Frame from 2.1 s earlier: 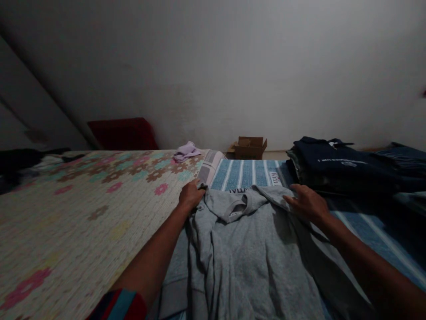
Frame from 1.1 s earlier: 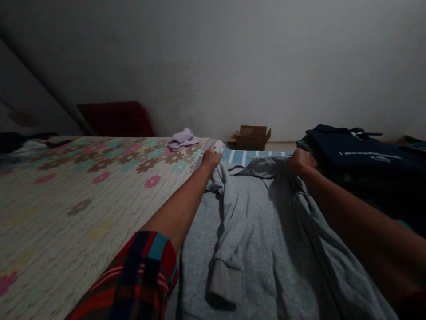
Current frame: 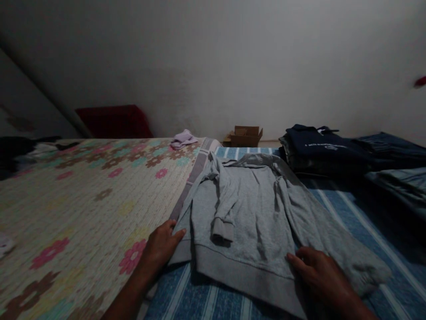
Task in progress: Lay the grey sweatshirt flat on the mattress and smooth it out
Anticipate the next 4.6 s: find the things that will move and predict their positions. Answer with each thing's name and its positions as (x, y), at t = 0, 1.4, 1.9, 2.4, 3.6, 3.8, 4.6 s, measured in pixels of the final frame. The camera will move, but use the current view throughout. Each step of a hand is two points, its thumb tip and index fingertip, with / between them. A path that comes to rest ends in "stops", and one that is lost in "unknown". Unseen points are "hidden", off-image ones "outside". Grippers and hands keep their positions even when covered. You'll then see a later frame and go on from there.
grey sweatshirt: (248, 209) (250, 233) (252, 233) (252, 230) (249, 227) (249, 227) (224, 212)
left hand: (183, 229)/(180, 226) (153, 275)/(151, 274) (148, 298)/(147, 297) (150, 284)/(147, 274) (213, 262)/(219, 252) (214, 227)/(221, 213) (160, 164)/(166, 161)
right hand: (289, 253)/(295, 268) (354, 297)/(346, 305) unknown

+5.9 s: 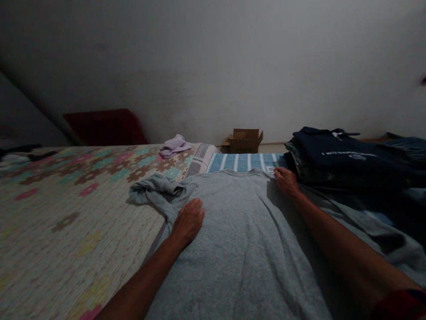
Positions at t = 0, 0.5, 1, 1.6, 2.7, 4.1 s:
grey sweatshirt: (238, 233) (246, 231) (241, 232) (241, 232) (252, 248) (238, 272)
left hand: (202, 211)/(204, 205) (235, 185)/(231, 181) (236, 183)/(232, 177) (236, 183)/(232, 177) (251, 212)/(247, 200) (157, 272)/(163, 260)
right hand: (271, 174)/(272, 175) (272, 183)/(274, 178) (271, 180)/(273, 174) (268, 181)/(266, 181) (277, 204)/(278, 197) (299, 303)/(292, 264)

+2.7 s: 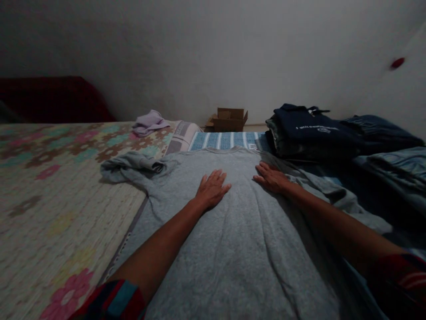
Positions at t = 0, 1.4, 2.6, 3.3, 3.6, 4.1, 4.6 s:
grey sweatshirt: (232, 216) (218, 236) (214, 232) (214, 237) (215, 240) (214, 243) (212, 238)
left hand: (231, 186)/(227, 176) (139, 243)/(145, 233) unknown
right hand: (253, 178)/(255, 172) (266, 248)/(263, 223) (268, 246)/(265, 223) (269, 245)/(264, 224) (267, 248)/(264, 224) (268, 255)/(265, 225) (271, 267)/(269, 235)

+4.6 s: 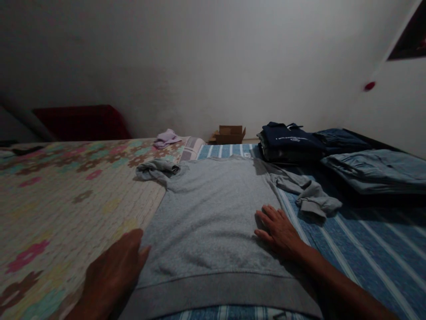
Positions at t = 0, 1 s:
grey sweatshirt: (214, 215) (224, 215)
right hand: (256, 233)/(256, 214) (234, 297)/(226, 254)

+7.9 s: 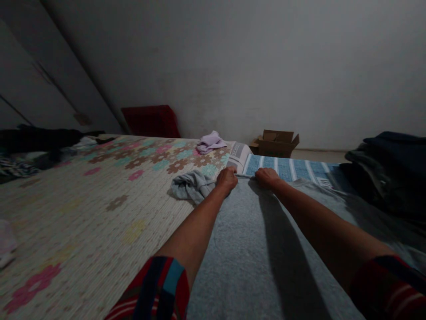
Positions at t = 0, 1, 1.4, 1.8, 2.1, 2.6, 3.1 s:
left hand: (233, 178)/(237, 174) (230, 172)/(231, 172) (232, 185)/(235, 188) (222, 177)/(228, 175) (200, 173)/(196, 173) (193, 177)/(191, 176) unknown
right hand: (256, 182)/(258, 178) (245, 183)/(246, 181) (244, 184)/(246, 182) (239, 185)/(239, 181) (229, 190)/(228, 180) stops

